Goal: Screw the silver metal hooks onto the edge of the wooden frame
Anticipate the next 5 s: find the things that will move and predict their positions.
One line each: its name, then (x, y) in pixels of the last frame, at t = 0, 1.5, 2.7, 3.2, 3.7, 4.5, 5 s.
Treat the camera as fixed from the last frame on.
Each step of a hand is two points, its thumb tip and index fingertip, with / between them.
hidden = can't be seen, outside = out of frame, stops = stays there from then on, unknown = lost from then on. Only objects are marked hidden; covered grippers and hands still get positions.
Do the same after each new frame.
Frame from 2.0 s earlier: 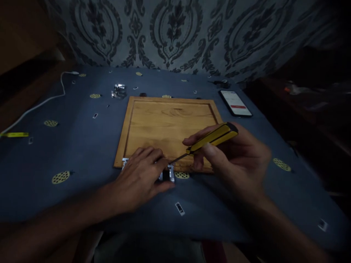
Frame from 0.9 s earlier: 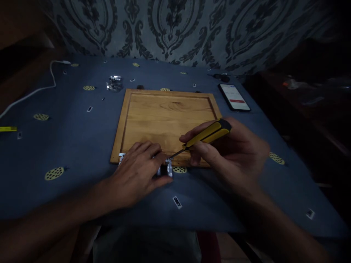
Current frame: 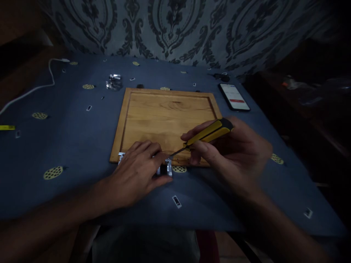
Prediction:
yellow and black screwdriver: (206, 135) (199, 136) (200, 144) (202, 144) (202, 144) (219, 133) (206, 135)
right hand: (188, 140)/(197, 135) (188, 144)/(188, 130) (185, 151)/(185, 135) (180, 151)/(186, 144) (178, 152)/(185, 144) (194, 137)/(197, 135) (185, 139)/(191, 137)

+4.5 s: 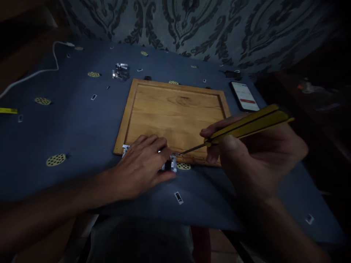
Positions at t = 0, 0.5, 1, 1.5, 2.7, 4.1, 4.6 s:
yellow and black screwdriver: (240, 129) (223, 131) (213, 132) (214, 137) (219, 134) (217, 140) (216, 141)
right hand: (210, 132)/(213, 131) (199, 134)/(205, 132) (198, 140)/(194, 126) (191, 146)/(198, 136) (198, 139)/(200, 131) (192, 146)/(197, 139) (192, 146)/(197, 141)

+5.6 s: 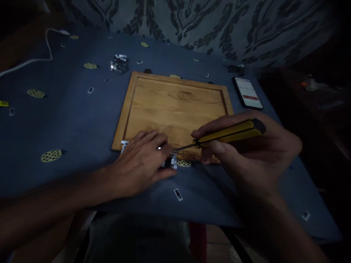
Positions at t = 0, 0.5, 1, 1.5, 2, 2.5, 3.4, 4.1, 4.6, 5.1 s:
right hand: (197, 139)/(209, 130) (197, 141)/(204, 136) (200, 142)/(207, 132) (209, 135)/(219, 124) (205, 137)/(216, 125) (203, 137)/(214, 126) (205, 138)/(207, 129) (203, 139)/(204, 128) (205, 139)/(213, 121) (204, 137)/(211, 121)

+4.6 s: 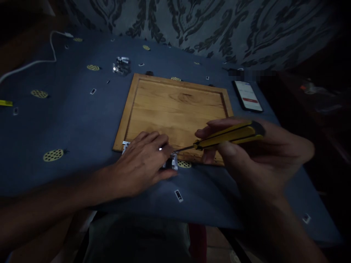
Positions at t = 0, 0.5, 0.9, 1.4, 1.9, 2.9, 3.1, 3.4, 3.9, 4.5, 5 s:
yellow and black screwdriver: (226, 137) (228, 134) (225, 135) (226, 139) (223, 139) (230, 138) (251, 131) (229, 134) (223, 138) (221, 141) (216, 141)
right hand: (206, 140)/(215, 122) (206, 139)/(213, 122) (204, 140)/(212, 124) (200, 142)/(211, 132) (199, 144)/(206, 137) (206, 138)/(212, 133) (219, 132)/(224, 130) (204, 137)/(213, 132) (199, 143)/(208, 134) (206, 147)/(209, 134) (201, 147)/(204, 134)

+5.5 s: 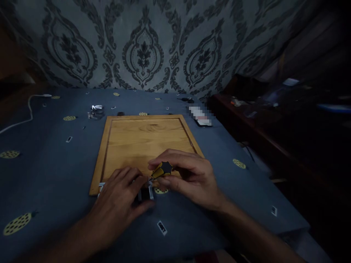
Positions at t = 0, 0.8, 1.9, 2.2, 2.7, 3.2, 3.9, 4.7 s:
right hand: (154, 181)/(147, 166) (153, 177)/(154, 167) (156, 173)/(156, 162) (156, 176)/(150, 161) (153, 177)/(151, 166) (150, 176)/(151, 167) unknown

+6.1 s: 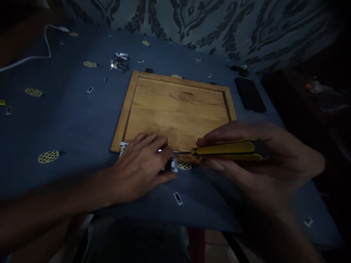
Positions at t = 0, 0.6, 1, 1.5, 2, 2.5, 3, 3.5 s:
yellow and black screwdriver: (226, 150) (225, 149) (225, 150) (252, 141) (229, 143) (229, 149) (228, 147) (221, 149)
right hand: (193, 154)/(212, 141) (195, 148)/(205, 145) (196, 151)/(208, 147) (218, 143)/(231, 127) (204, 145)/(213, 133) (195, 150)/(212, 143) (206, 149)/(211, 132) (212, 153)/(209, 136)

